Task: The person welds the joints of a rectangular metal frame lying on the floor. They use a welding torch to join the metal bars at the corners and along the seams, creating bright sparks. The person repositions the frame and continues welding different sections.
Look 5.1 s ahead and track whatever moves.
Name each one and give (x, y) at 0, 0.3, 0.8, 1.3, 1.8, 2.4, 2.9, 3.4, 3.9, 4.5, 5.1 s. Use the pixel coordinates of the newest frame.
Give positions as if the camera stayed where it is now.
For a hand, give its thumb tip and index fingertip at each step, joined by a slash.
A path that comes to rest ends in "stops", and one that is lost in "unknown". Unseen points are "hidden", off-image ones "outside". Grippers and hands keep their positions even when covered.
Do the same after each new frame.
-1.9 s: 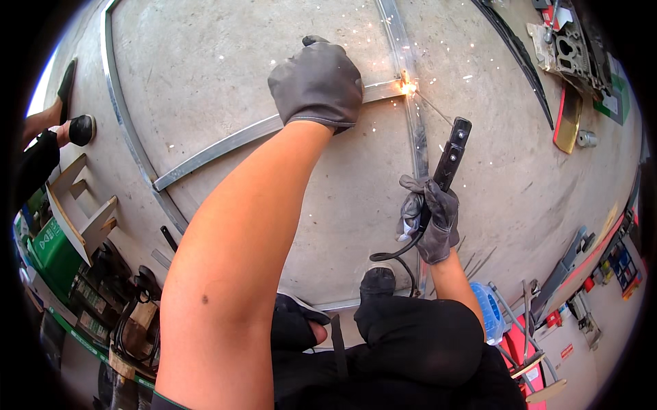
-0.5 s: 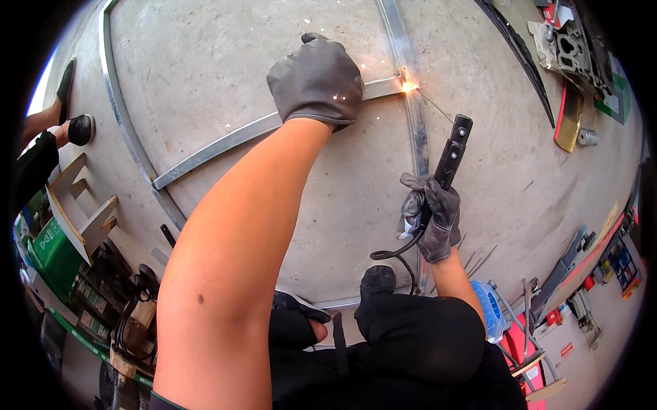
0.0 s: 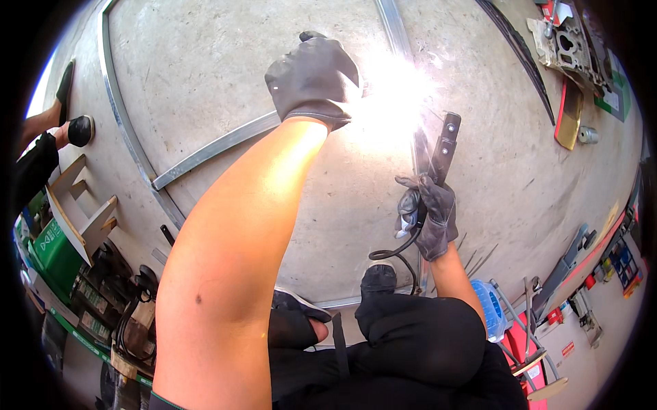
black welding electrode holder with rod: (439, 164) (445, 165) (439, 151) (439, 155) (440, 163) (441, 150) (440, 154) (446, 171) (441, 167) (430, 154) (480, 181)
left hand: (333, 74)/(326, 71) (331, 69)/(325, 69) (335, 69)/(324, 66) (336, 63)/(311, 54) (328, 76)/(307, 70) (335, 68)/(328, 69) (331, 67)/(324, 65) stops
right hand: (420, 175)/(398, 178) (426, 175)/(403, 178) (422, 157)/(396, 165) (423, 161)/(395, 169) (418, 177)/(397, 177) (423, 158)/(397, 164) (421, 162)/(395, 169) (426, 181)/(402, 186) (412, 179)/(406, 181) (405, 169)/(406, 175) (467, 190)/(442, 180)

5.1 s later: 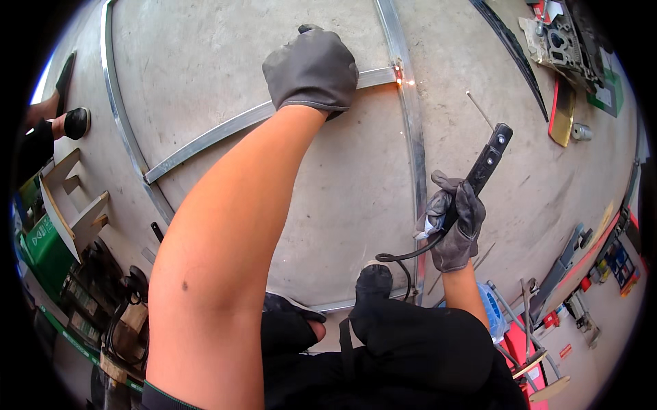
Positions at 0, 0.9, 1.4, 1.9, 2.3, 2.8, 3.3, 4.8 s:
black welding electrode holder with rod: (478, 174) (453, 100) (449, 106) (459, 98) (446, 102) (455, 99) (502, 178) (492, 229)
left hand: (333, 57)/(325, 60) (270, 93)/(266, 85) (273, 100)/(270, 103) (269, 98)/(270, 97) (270, 96)/(270, 95) (275, 101)/(271, 95) (274, 99)/(268, 87) (224, 236)/(219, 231)
right hand: (465, 183)/(439, 175) (430, 124)/(432, 138) (425, 120)/(430, 139) (433, 117)/(430, 132) (423, 120)/(430, 142) (429, 120)/(432, 137) (505, 185)/(473, 178) (492, 246)/(466, 238)

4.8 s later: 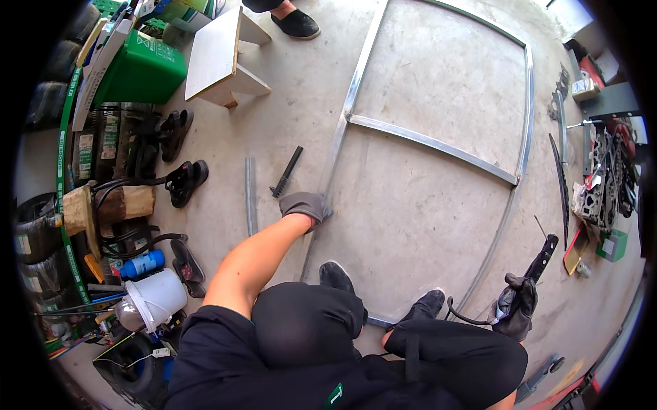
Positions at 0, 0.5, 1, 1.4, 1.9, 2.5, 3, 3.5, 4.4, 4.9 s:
black welding electrode holder with rod: (535, 269) (551, 334) (573, 374) hidden hidden (565, 77) (529, 79) stops
left hand: (327, 209)/(317, 204) (279, 351)/(265, 353) outside (233, 356)/(231, 378) (271, 190)/(250, 225) (487, 32)/(484, 17) (497, 47)/(490, 37) stops
right hand: (534, 277)/(518, 275) (530, 340)/(520, 342) (542, 392)/(538, 396) unknown

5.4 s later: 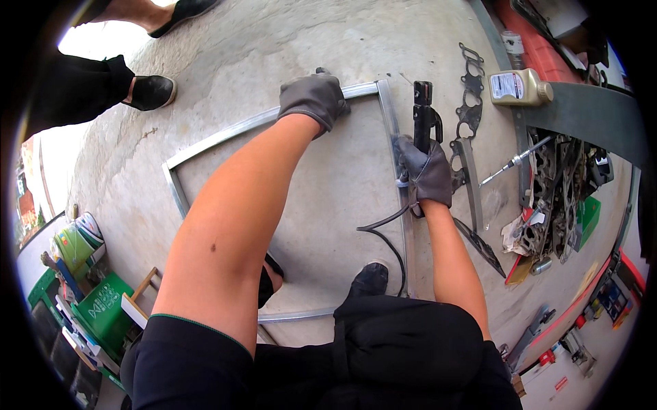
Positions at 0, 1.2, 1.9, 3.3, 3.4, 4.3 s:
black welding electrode holder with rod: (422, 126) (404, 126) stops
right hand: (398, 140)/(399, 148) (382, 141)/(388, 152) stops

